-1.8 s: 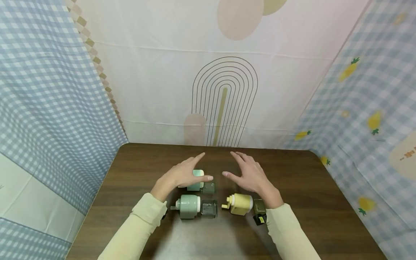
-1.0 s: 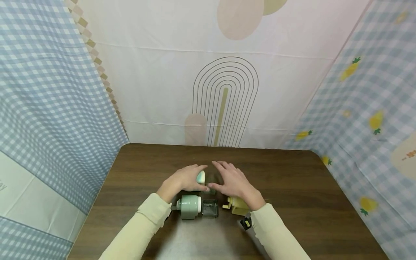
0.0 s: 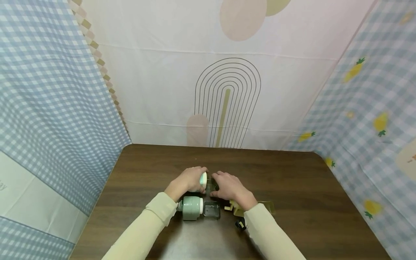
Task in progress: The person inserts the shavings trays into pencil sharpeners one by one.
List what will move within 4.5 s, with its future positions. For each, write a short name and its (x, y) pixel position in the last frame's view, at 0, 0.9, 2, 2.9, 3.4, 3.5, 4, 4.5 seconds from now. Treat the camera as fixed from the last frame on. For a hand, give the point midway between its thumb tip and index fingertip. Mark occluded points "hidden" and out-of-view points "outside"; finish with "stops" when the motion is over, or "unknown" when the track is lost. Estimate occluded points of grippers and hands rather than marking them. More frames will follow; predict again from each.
right hand: (212, 184) (212, 184) (210, 183) (209, 181) (207, 180) (208, 180) (207, 177) (206, 176)

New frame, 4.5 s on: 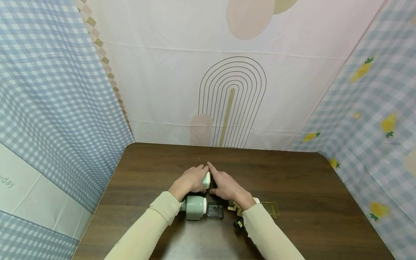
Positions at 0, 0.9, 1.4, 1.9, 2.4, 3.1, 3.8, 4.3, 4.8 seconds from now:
right hand: (210, 176) (208, 175) (208, 175) (207, 175) (207, 175) (208, 177) (209, 177) (217, 168) (227, 159)

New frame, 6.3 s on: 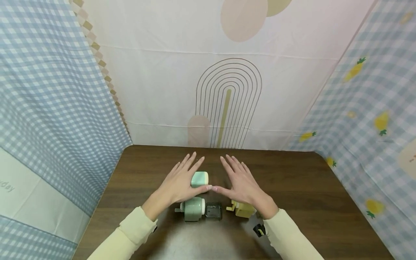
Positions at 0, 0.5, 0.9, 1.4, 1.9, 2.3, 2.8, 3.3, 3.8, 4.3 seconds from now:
left hand: (208, 170) (209, 177) (212, 186) (213, 199) (210, 208) (206, 209) stops
right hand: (219, 172) (215, 182) (212, 189) (211, 197) (214, 208) (217, 210) (215, 209) (211, 210) (209, 211) (207, 210)

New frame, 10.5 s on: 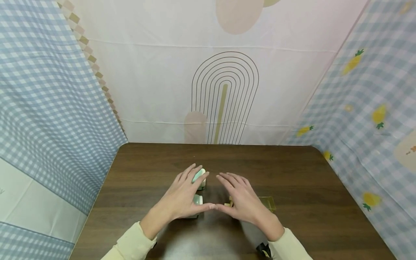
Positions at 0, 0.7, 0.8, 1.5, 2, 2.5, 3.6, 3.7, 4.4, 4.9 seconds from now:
left hand: (213, 188) (217, 189) (218, 189) (242, 190) (251, 194) (260, 202) (259, 208) (257, 206) stops
right hand: (216, 190) (226, 186) (227, 186) (247, 185) (258, 185) (267, 189) (269, 207) (269, 207) (268, 206) (260, 207)

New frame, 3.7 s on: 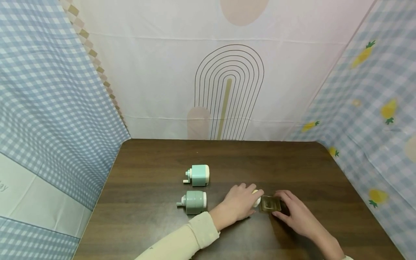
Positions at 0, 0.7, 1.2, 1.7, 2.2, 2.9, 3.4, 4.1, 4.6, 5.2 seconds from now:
clear yellow shavings tray: (271, 204) (271, 203) (266, 203) (263, 204) (263, 204) (262, 204) (261, 205) hidden hidden hidden
right hand: (273, 203) (272, 202) (263, 203) (259, 203) (261, 204) (259, 199) stops

